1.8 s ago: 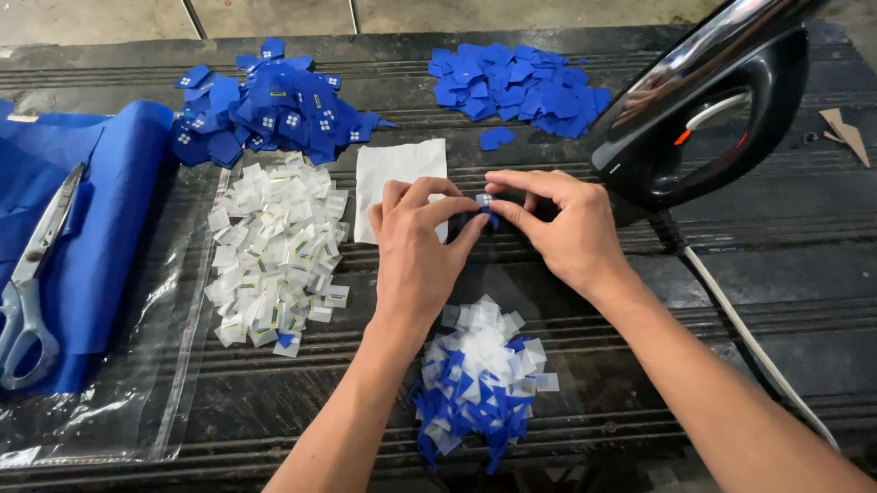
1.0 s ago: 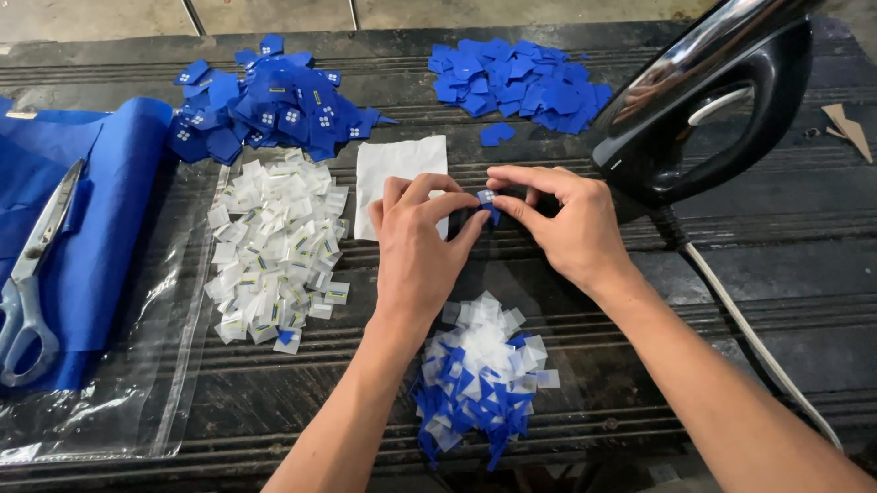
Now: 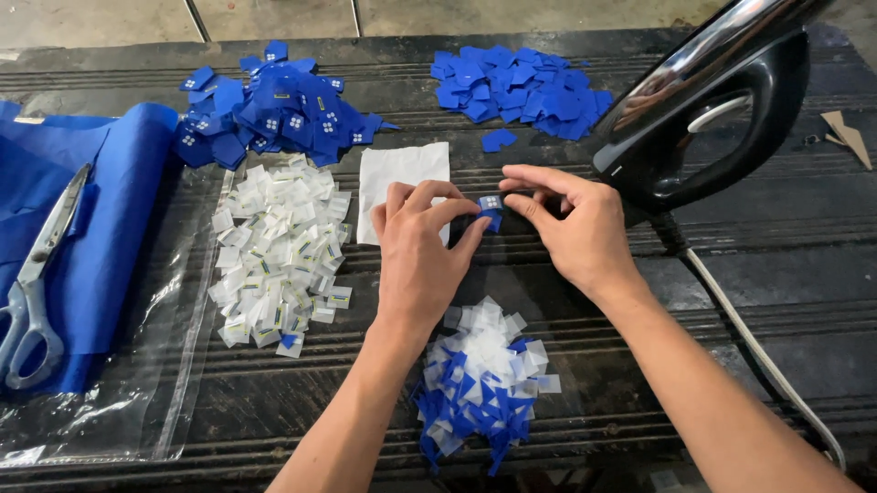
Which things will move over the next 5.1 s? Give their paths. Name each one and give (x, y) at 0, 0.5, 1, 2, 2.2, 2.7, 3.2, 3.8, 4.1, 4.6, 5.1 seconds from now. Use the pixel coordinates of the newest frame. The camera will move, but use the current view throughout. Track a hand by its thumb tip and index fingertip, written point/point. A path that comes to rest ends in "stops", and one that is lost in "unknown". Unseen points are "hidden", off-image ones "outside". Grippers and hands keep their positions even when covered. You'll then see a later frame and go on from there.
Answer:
white pressing sheet: (403, 183) (403, 187) (470, 182) (495, 213) (495, 215) (496, 222) stops
black clothes iron: (707, 107) (707, 107) (707, 107) (707, 107) (707, 107) (707, 107) (707, 107) (720, 96) (700, 74) (625, 166) (628, 198)
left hand: (483, 218)/(478, 213) (441, 242)/(433, 182) (480, 237)/(504, 215) (455, 206)/(431, 163) (457, 208)/(431, 164) (483, 222)/(475, 193) (475, 223)/(468, 200) stops
right hand: (503, 197)/(501, 172) (526, 181)/(512, 170) (537, 174)/(525, 210) (535, 178)/(540, 172) (538, 179)/(540, 173) (514, 201)/(518, 193) (528, 192)/(529, 186) (734, 143)/(770, 135) (732, 90)/(748, 83) (639, 105)/(660, 90) (603, 124)/(647, 133)

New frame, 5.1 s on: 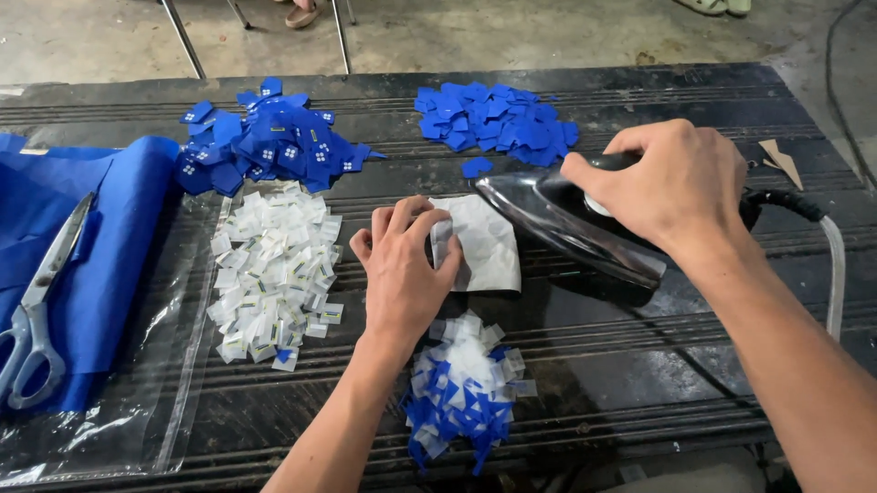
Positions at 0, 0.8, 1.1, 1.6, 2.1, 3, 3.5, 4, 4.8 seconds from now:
white pressing sheet: (474, 244) (474, 244) (474, 244) (474, 244) (474, 244) (474, 244) (474, 244) (477, 243) (469, 206)
black clothes iron: (589, 219) (592, 234) (593, 234) (590, 228) (606, 194) (651, 128) (653, 137) stops
left hand: (451, 242)/(448, 224) (453, 241)/(449, 223) (452, 240)/(449, 223) (452, 242)/(449, 223) (452, 242)/(449, 224) (450, 242)/(448, 224) (451, 245)/(448, 224) (502, 296)/(475, 238) (457, 231)/(468, 228)
right hand: (564, 156)/(603, 163) (543, 188)/(585, 183) (545, 189)/(586, 185) (547, 185)/(584, 182) (598, 131)/(621, 130) (735, 112)/(703, 143) (762, 184)/(744, 185) (526, 220)/(535, 205) (510, 226)/(501, 225)

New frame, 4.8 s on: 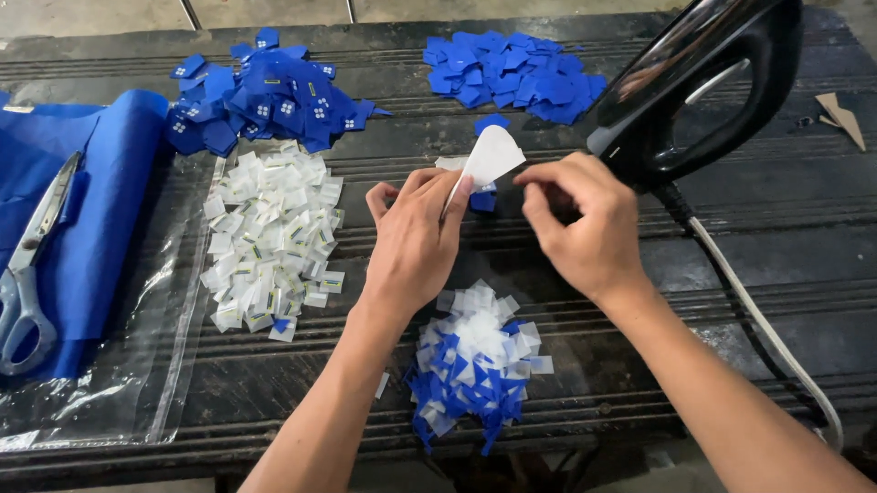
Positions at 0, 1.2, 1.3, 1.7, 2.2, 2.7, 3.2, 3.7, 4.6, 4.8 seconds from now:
white pressing sheet: (482, 162) (386, 171) stops
left hand: (468, 191)/(480, 189) (473, 207)/(465, 181) (474, 207)/(467, 183) (468, 203)/(469, 160) (473, 193)/(466, 137) (466, 188)/(456, 139) (469, 189)/(454, 140) (471, 196)/(448, 139) (466, 197)/(438, 127) (464, 199)/(438, 129)
right hand: (528, 185)/(518, 184) (489, 201)/(490, 170) (487, 198)/(488, 170) (472, 202)/(484, 174) (477, 203)/(480, 177) (478, 197)/(497, 188) (475, 203)/(481, 191) (476, 199)/(483, 188) (474, 196)/(481, 185) (472, 192)/(481, 183)

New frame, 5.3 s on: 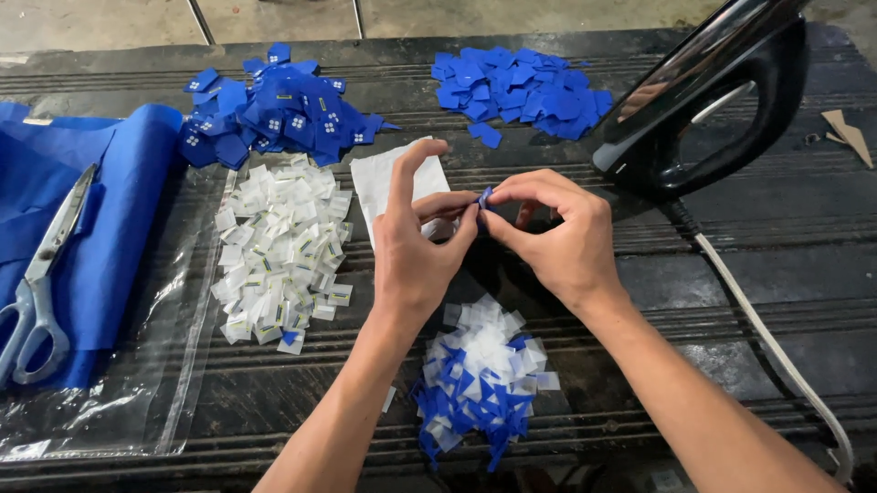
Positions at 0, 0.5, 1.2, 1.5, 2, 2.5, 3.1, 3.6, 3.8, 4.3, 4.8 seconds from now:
small blue fabric piece: (484, 200) (482, 204) (481, 210) (481, 212) (476, 204) (472, 201) (478, 206) (457, 194) (377, 132) hidden hidden
clear transfer label with white logo: (485, 196) (484, 197) (485, 196) (487, 198) (505, 187) (487, 298) hidden hidden hidden hidden hidden
small blue fabric piece: (485, 134) (485, 134) (485, 134) (485, 134) (485, 134) (485, 134) (485, 134) (485, 134) (485, 134) (485, 134) (484, 186)
left hand: (472, 213)/(446, 146) (472, 214)/(444, 143) (470, 213)/(435, 142) (467, 212)/(435, 140) (462, 207)/(426, 139) (456, 201)/(419, 138) (462, 204)/(430, 143) (445, 189)/(407, 141) (355, 124)/(308, 88) (387, 127)/(386, 117) (432, 196)/(443, 173)
right hand: (477, 212)/(488, 200) (476, 212)/(486, 202) (480, 208)/(488, 198) (483, 208)/(493, 199) (508, 185)/(509, 179) (495, 291)/(483, 289) (493, 199)/(494, 177) (501, 186)/(491, 177) (504, 191)/(490, 185) (478, 194)/(477, 163) (477, 199)/(484, 177)

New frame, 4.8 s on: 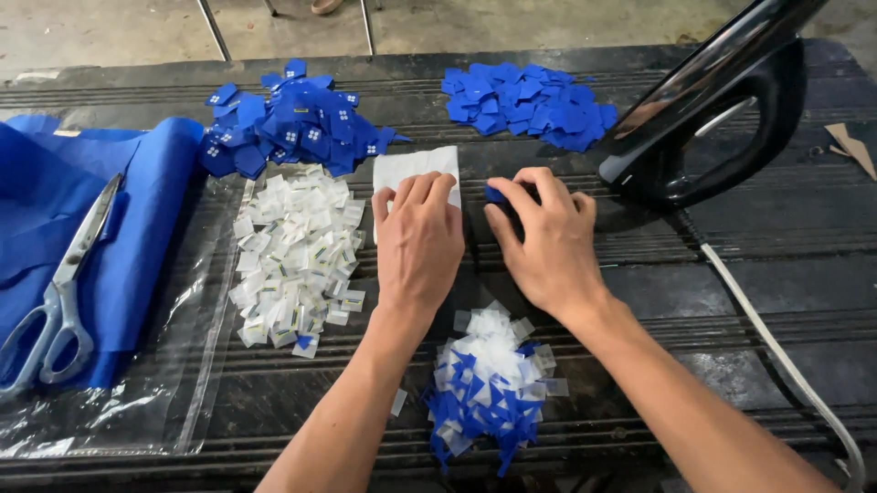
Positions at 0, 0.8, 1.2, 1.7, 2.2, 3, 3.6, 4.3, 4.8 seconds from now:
small blue fabric piece: (495, 194) (501, 216) stops
left hand: (444, 204)/(455, 182) (456, 209)/(463, 192) (456, 211)/(462, 192) (452, 208)/(460, 188) (433, 200)/(447, 182) (321, 241)/(307, 222) (273, 221)/(278, 207) (306, 203)/(286, 185) (339, 212)/(322, 182)
right hand: (488, 207)/(494, 187) (508, 215)/(502, 199) (503, 222)/(500, 204) (506, 218)/(504, 200) (511, 211)/(505, 202) stops

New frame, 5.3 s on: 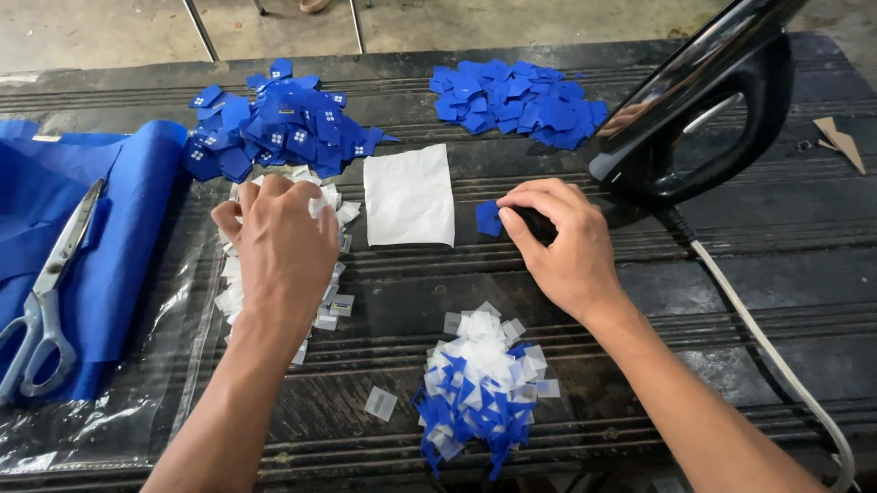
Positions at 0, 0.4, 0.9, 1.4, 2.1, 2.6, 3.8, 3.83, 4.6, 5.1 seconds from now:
clear transfer label with white logo: hidden hidden (301, 211) (283, 198) (481, 220) (499, 216) (501, 220) (501, 220) (500, 216) (490, 202)
left hand: (323, 215)/(320, 202) (313, 208)/(319, 212) (311, 218)/(314, 215) (286, 196)/(286, 187) (476, 226)/(483, 210) (492, 216)/(504, 199) (493, 221)/(509, 210) (493, 221)/(509, 210) (491, 223)/(505, 209) (481, 207)/(485, 185)
right hand: (502, 209)/(499, 207) (503, 208)/(499, 207) (502, 208)/(498, 207) (501, 212)/(498, 206) (488, 225)/(495, 186) (491, 227)/(502, 200) (504, 234)/(508, 218) (504, 234)/(508, 218) (499, 220)/(502, 214) (501, 207)/(503, 201)

